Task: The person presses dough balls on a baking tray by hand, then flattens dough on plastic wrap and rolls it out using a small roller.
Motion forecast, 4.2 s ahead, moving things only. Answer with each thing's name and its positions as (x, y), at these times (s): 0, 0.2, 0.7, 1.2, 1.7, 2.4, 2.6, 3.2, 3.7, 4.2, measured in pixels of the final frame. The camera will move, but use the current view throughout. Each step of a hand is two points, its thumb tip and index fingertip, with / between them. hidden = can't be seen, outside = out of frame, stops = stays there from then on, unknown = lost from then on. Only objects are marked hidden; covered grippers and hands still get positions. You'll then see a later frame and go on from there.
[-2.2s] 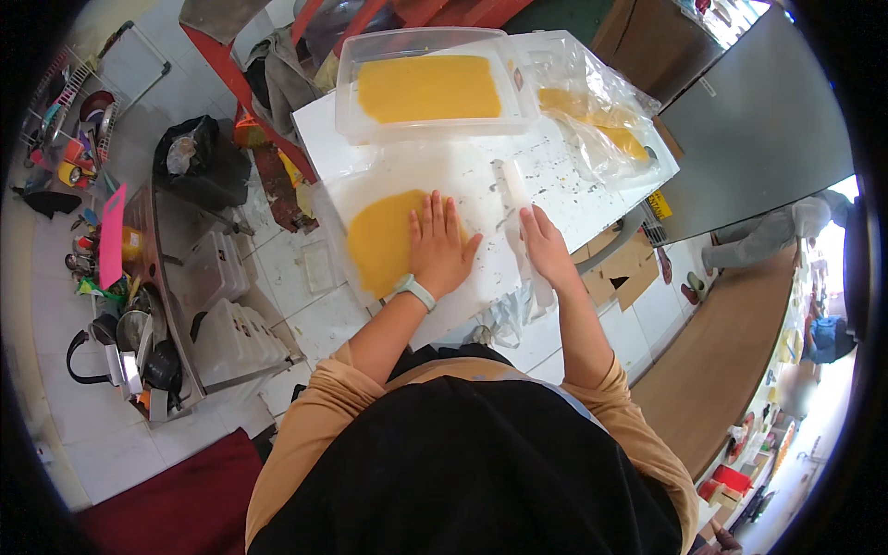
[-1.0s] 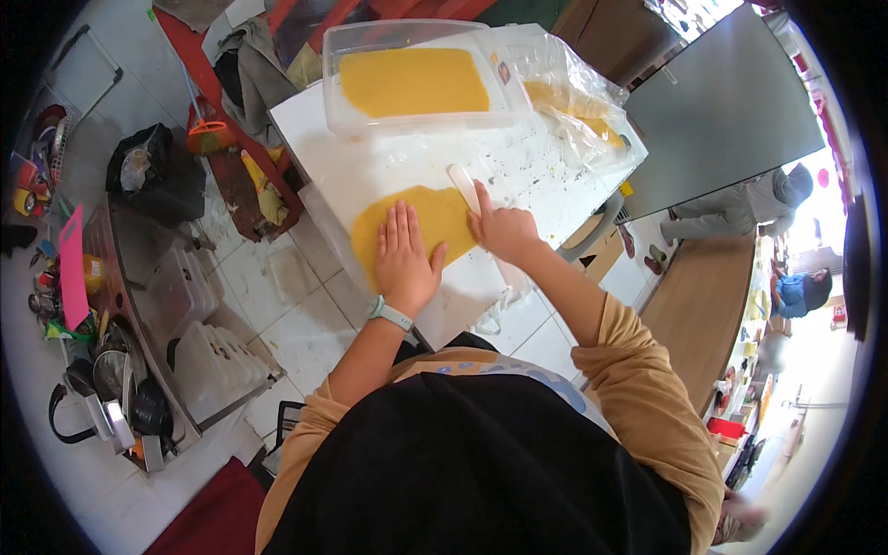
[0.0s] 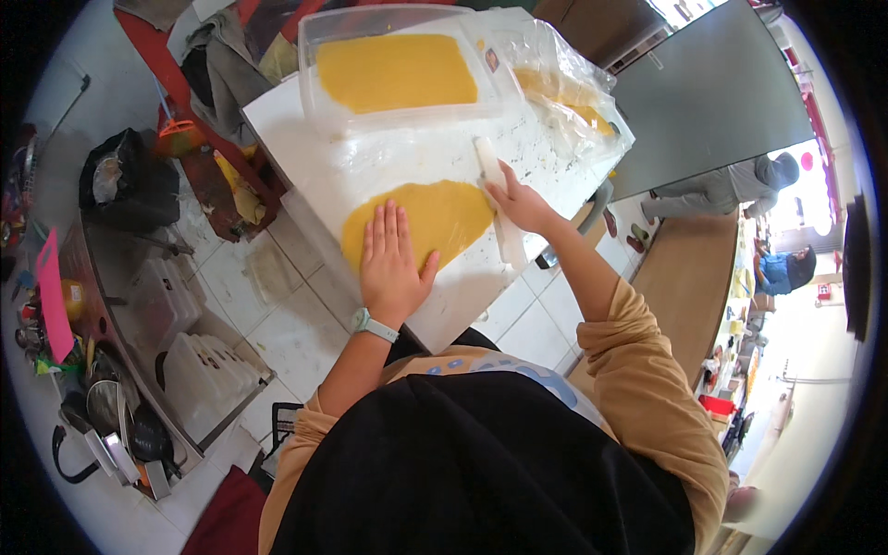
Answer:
small white rolling pin: (501, 203) (483, 197) (435, 251) (426, 252) (418, 219) (412, 206) (435, 242) (426, 202) (406, 254) (383, 264)
yellow dough on plastic wrap: (416, 226) (415, 226) (414, 220) (407, 231) (410, 232) (399, 231) (405, 233) (399, 236) (407, 232) (409, 228)
left hand: (433, 251)/(398, 209) (423, 253)/(390, 213) (413, 267)/(397, 228) (413, 258)/(392, 218) (398, 227)/(374, 187) (426, 252)/(415, 213) (450, 304)/(443, 263) (451, 309)/(447, 267) (354, 274)/(326, 261) (335, 257)/(343, 267)
right hand: (488, 193)/(500, 163) (469, 206)/(477, 178) (428, 270)/(414, 249) (429, 258)/(416, 228) (442, 224)/(434, 189) (418, 218)/(406, 192) (447, 243)/(427, 225) (452, 211)/(419, 191) (416, 266)/(402, 228) (397, 284)/(372, 233)

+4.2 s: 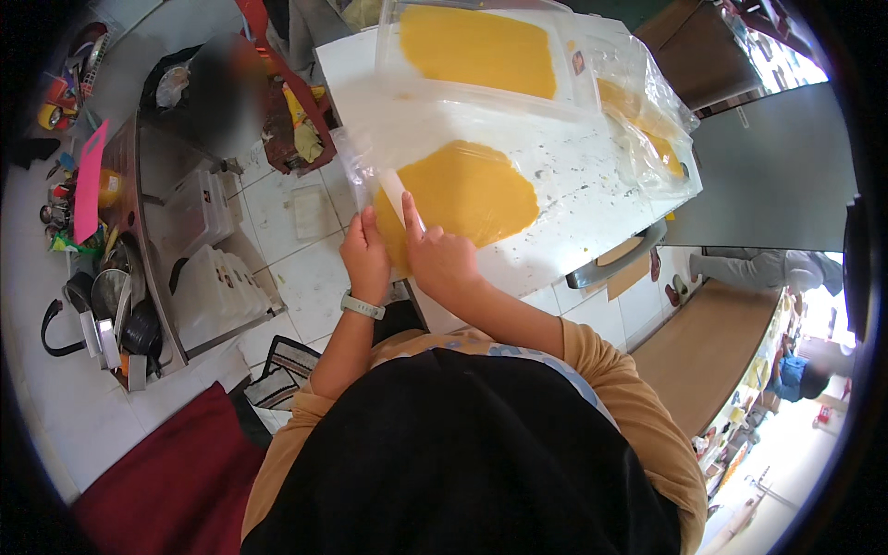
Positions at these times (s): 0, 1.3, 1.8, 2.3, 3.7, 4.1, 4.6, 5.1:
small white rolling pin: (416, 229) (512, 194) (473, 244) (465, 199) (482, 215) (460, 183) (448, 131) (587, 222)
left hand: (370, 208)/(377, 220) (359, 213)/(370, 218) (458, 248)/(442, 203) unknown
right hand: (425, 254)/(415, 195) (507, 200)/(520, 156) (484, 260)/(477, 226) (476, 166)/(471, 131) (501, 228)/(471, 206) (479, 193)/(450, 175) (456, 150)/(432, 132) (576, 210)/(579, 203)

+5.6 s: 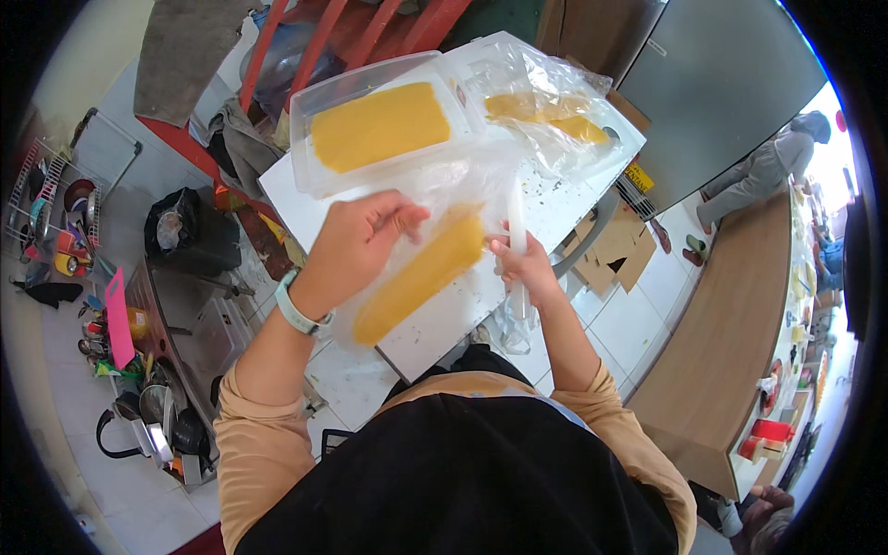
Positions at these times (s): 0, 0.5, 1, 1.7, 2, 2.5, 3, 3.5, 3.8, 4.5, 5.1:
small white rolling pin: (518, 250) (506, 226) (447, 265) (470, 211) (452, 278) (493, 234) (470, 274) (504, 211) (467, 274) (428, 253) (441, 250)
yellow dough on plastic wrap: (423, 273) (439, 263) (436, 257) (429, 261) (438, 258) (433, 263) (442, 265) (431, 264) (431, 264) (431, 271) (429, 272)
left hand: (416, 214)/(413, 221) (403, 246)/(392, 221) (428, 283)/(393, 250) (428, 277)/(395, 245) (417, 279)/(393, 248) (421, 274)/(392, 244) (432, 257)/(415, 223) (400, 243)/(384, 218) (443, 312)/(438, 301) (536, 291)/(510, 259) (503, 281)/(479, 256)
right hand: (493, 244)/(504, 231) (499, 236)/(512, 217) (442, 272)/(430, 230) (453, 218)/(451, 183) (440, 284)/(430, 240) (477, 224)/(482, 186) (458, 266)/(472, 225) (506, 224)/(509, 202) (471, 289)/(448, 283) (435, 260)/(408, 266) (456, 257)/(423, 263)

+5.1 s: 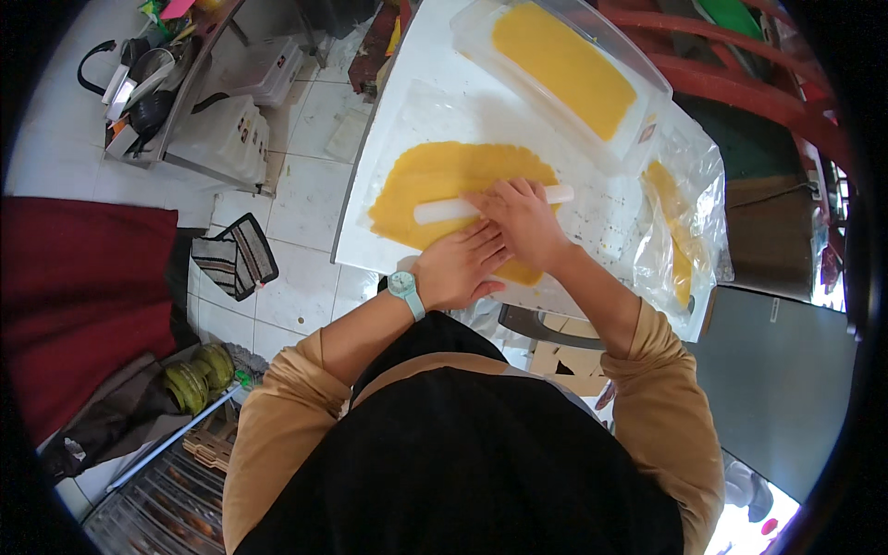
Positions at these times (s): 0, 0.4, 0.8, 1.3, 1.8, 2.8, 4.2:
small white rolling pin: (494, 204) (485, 173) (477, 150) (486, 216) (474, 148) (511, 236) (471, 216)
left hand: (502, 285)/(512, 245) (507, 290)/(524, 244) (507, 290)/(524, 242) (470, 314)/(481, 288) (425, 84)/(435, 101) (425, 130)/(433, 99) (458, 192)/(467, 143)
right hand: (496, 224)/(469, 194) (480, 182)/(456, 157) (473, 163)/(449, 134) (482, 219)/(460, 188) (465, 157)/(442, 130) (521, 249)/(482, 245) (497, 199)/(500, 166)

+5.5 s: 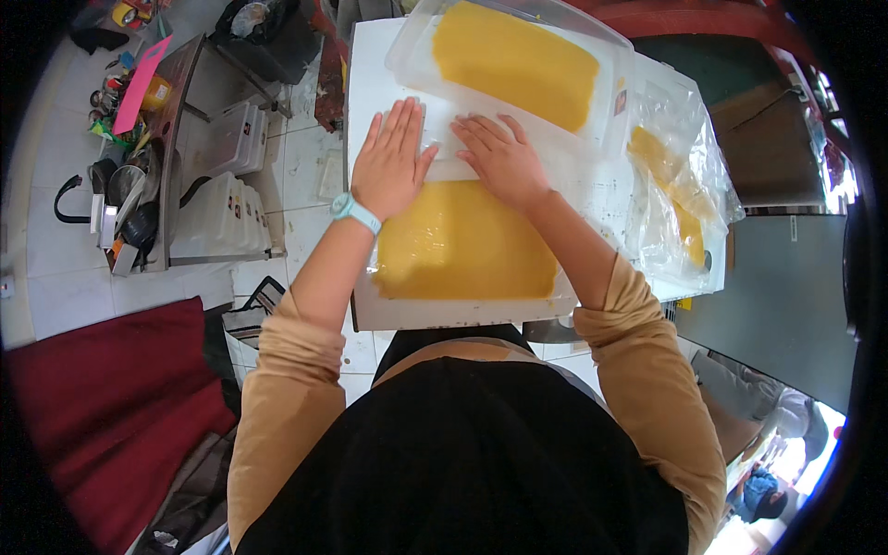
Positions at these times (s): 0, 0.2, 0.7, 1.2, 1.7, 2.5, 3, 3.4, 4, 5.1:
small white rolling pin: (452, 169) (471, 187) (449, 279) (537, 201) (522, 210) (531, 222) (534, 293) (524, 272) (485, 278) (494, 257)
left hand: (429, 153)/(417, 109) (394, 153)/(388, 121) (395, 167)/(409, 146) (443, 248)/(420, 201) (417, 250)/(397, 206) (423, 252)/(398, 205) (418, 251)/(396, 205) (470, 305)/(459, 253) (439, 331)/(446, 299) (393, 261)/(388, 221)
right hand: (465, 161)/(456, 130) (448, 205)/(435, 175) (446, 292)/(422, 269) (521, 194)/(511, 161) (492, 195)/(491, 157) (518, 218)/(543, 178) (527, 282)/(555, 250) (520, 283)/(508, 245) (486, 279)/(465, 250) (499, 268)/(461, 286)

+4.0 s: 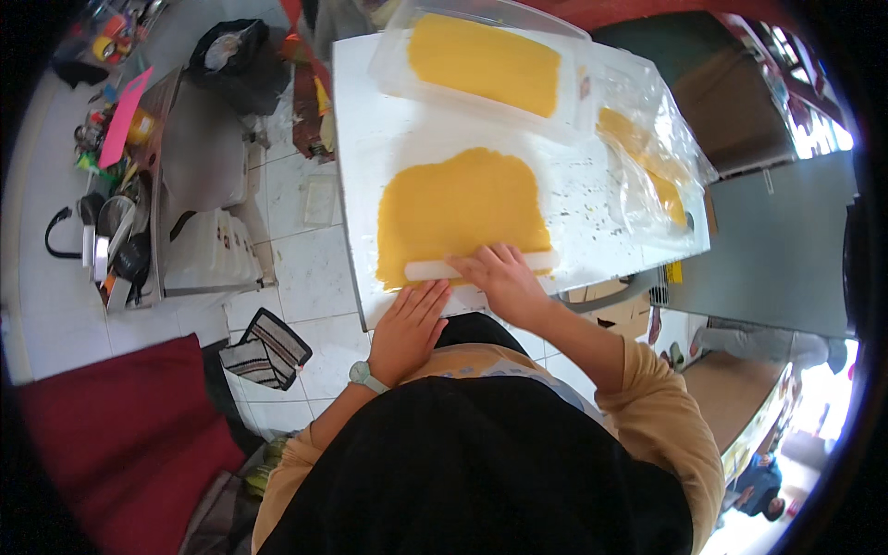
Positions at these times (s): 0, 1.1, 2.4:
small white rolling pin: (481, 265) (487, 242) (603, 237)
left hand: (445, 322)/(448, 289) (391, 259)/(382, 220) (397, 166)/(391, 161)
right hand: (483, 265)/(458, 240) (494, 252)/(460, 273) (563, 186)/(584, 157)

